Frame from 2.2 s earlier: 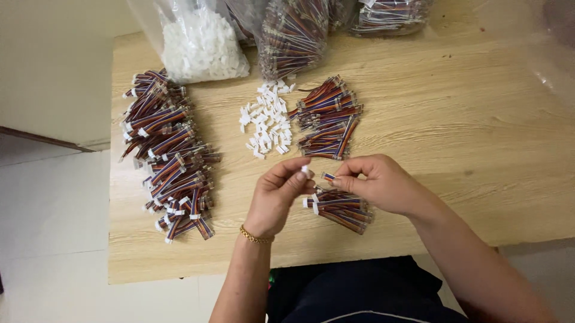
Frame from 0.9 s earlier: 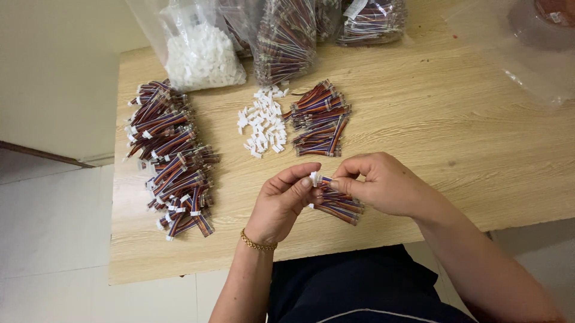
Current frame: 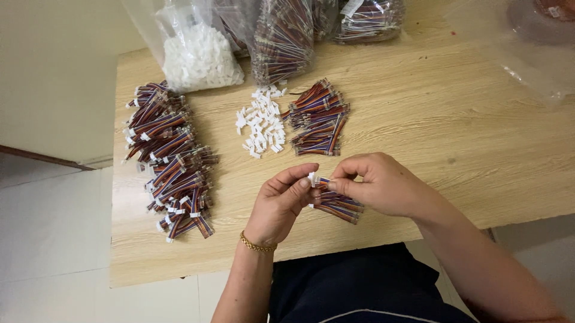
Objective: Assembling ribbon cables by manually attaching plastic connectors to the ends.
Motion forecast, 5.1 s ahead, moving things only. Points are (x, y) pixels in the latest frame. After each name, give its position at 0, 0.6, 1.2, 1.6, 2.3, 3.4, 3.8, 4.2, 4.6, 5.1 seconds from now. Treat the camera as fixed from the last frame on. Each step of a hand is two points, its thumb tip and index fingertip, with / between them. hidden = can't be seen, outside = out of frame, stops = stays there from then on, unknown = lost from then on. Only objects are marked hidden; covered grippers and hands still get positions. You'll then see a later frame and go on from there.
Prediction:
white plastic connector: (312, 179) (311, 178) (311, 178) (312, 178) (313, 181) (313, 180) (313, 179) (312, 179) (315, 183) (327, 214)
short multicolored ribbon cable: (337, 184) (339, 182) (338, 181) (339, 182) (340, 183) (341, 185) (341, 183) (339, 183) (342, 187) (357, 225)
left hand: (307, 181)/(315, 167) (308, 182)/(312, 168) (310, 182)/(312, 168) (309, 181)/(313, 168) (309, 183)/(314, 169) (310, 183)/(314, 170) (310, 183)/(314, 169) (310, 182)/(313, 169) (312, 187)/(316, 173) (327, 216)/(329, 202)
right hand: (332, 185)/(334, 192) (332, 183)/(336, 192) (331, 184)/(334, 191) (332, 181)/(338, 189) (334, 184)/(338, 191) (334, 182)/(341, 192) (335, 186)/(340, 192) (330, 186)/(340, 192) (335, 191)/(341, 196) (349, 229)/(352, 234)

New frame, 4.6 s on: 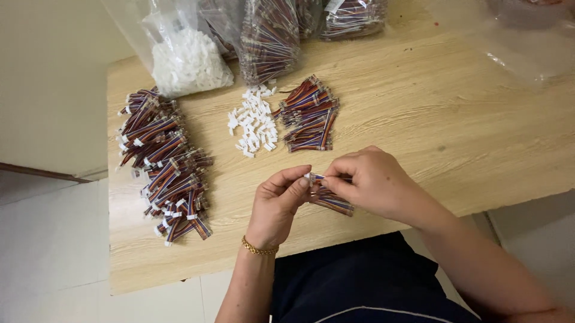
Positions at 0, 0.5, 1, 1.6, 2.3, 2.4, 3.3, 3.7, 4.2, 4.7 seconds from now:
white plastic connector: (308, 177) (322, 206) (334, 217) (327, 224) (338, 231) (338, 232) (338, 235) (337, 230) (334, 226) (332, 216)
short multicolored ribbon cable: (334, 179) (350, 215) (369, 235) (357, 235) (364, 234) (364, 235) (363, 236) (363, 236) (359, 230) (357, 220)
left hand: (306, 181)/(309, 167) (321, 209)/(323, 195) (333, 223)/(335, 206) (325, 227)/(326, 212) (339, 232)/(340, 220) (339, 233)/(339, 220) (335, 235)/(339, 223) (338, 234)/(337, 220) (336, 231)/(335, 220) (334, 220)/(334, 211)
right hand: (327, 182)/(334, 187) (343, 219)/(347, 224) (357, 238)/(363, 239) (348, 239)/(356, 240) (356, 237)/(364, 237) (355, 239)/(363, 239) (353, 241)/(364, 240) (353, 240)/(364, 241) (351, 230)/(362, 233) (346, 219)/(357, 223)

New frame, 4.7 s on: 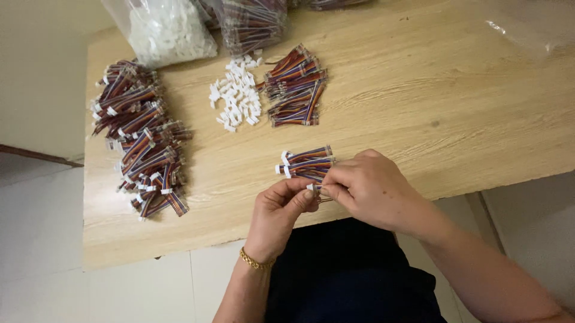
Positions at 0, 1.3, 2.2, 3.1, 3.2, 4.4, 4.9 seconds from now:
white plastic connector: (310, 188) (307, 183) (307, 180) (307, 179) (310, 177) (302, 155) (309, 151)
short multicolored ribbon cable: (334, 188) (331, 184) (333, 181) (333, 181) (335, 174) (323, 156) (338, 153)
left hand: (311, 192)/(313, 182) (311, 188)/(312, 178) (308, 185)/(310, 173) (308, 183)/(310, 171) (311, 185)/(315, 174) (300, 160)/(302, 149) (309, 158)/(310, 144)
right hand: (322, 187)/(334, 192) (317, 186)/(330, 189) (322, 183)/(331, 186) (325, 183)/(330, 186) (324, 179)/(331, 182) (322, 164)/(328, 170) (330, 158)/(339, 164)

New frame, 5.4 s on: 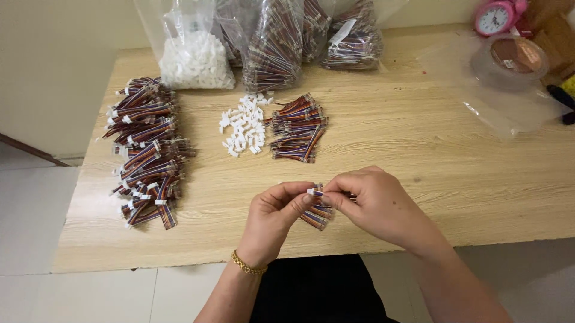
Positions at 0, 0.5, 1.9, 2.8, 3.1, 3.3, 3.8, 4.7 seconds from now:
white plastic connector: (311, 191) (309, 196) (298, 196) (299, 197) (301, 198) (302, 198) (299, 198) hidden
short multicolored ribbon cable: (336, 195) (333, 197) (323, 200) (322, 199) (324, 198) (324, 199) (323, 200) (319, 202)
left hand: (314, 196)/(315, 184) (314, 199)/(315, 190) (299, 198)/(302, 187) (301, 198)/(301, 186) (306, 201)/(305, 189) (305, 201)/(304, 190) (301, 201)/(301, 189) (301, 200)/(302, 196)
right hand: (325, 196)/(329, 203) (324, 195)/(325, 201) (316, 208)/(321, 211) (314, 205)/(318, 208) (313, 204)/(319, 207) (312, 206)/(319, 208) (313, 202)/(315, 209) (308, 199)/(312, 202)

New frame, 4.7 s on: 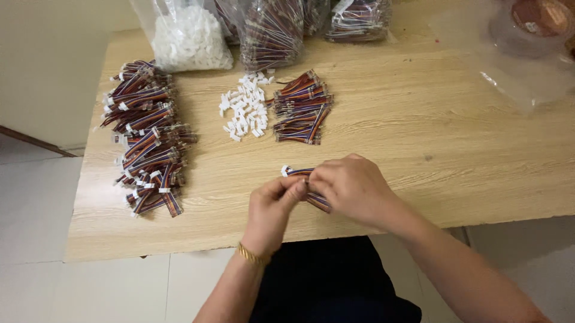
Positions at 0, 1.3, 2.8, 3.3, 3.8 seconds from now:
white plastic connector: hidden (299, 158) hidden hidden (280, 136)
short multicolored ribbon cable: (325, 186) (333, 165) hidden hidden (310, 135)
left hand: (306, 183)/(307, 179) (297, 173)/(299, 171) unknown
right hand: (313, 183)/(317, 186) (339, 172)/(338, 177) unknown

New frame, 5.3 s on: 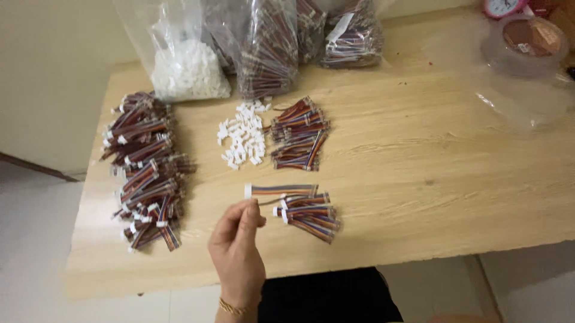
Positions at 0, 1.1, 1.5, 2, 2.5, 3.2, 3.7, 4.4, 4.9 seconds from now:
white plastic connector: (248, 190) (298, 212) (296, 216) (296, 222) (294, 224) (298, 224) (297, 220) (299, 218) (297, 213)
short multicolored ribbon cable: (282, 190) (320, 219) (316, 222) (317, 224) (314, 226) (316, 224) (315, 219) (317, 215) (314, 210)
left hand: (252, 209)/(256, 204) (291, 239)/(285, 216) (294, 226)/(295, 210) (293, 230)/(295, 219) (291, 232)/(291, 220) (297, 232)/(296, 221) (296, 225)/(296, 214) (300, 223)/(299, 212) (296, 217)/(295, 208)
right hand: outside (314, 233)/(316, 239) (308, 240)/(313, 245) (310, 233)/(321, 238) (309, 233)/(322, 240) (305, 233)/(316, 236) (307, 226)/(314, 230) (312, 222)/(317, 224) (306, 217)/(310, 222)

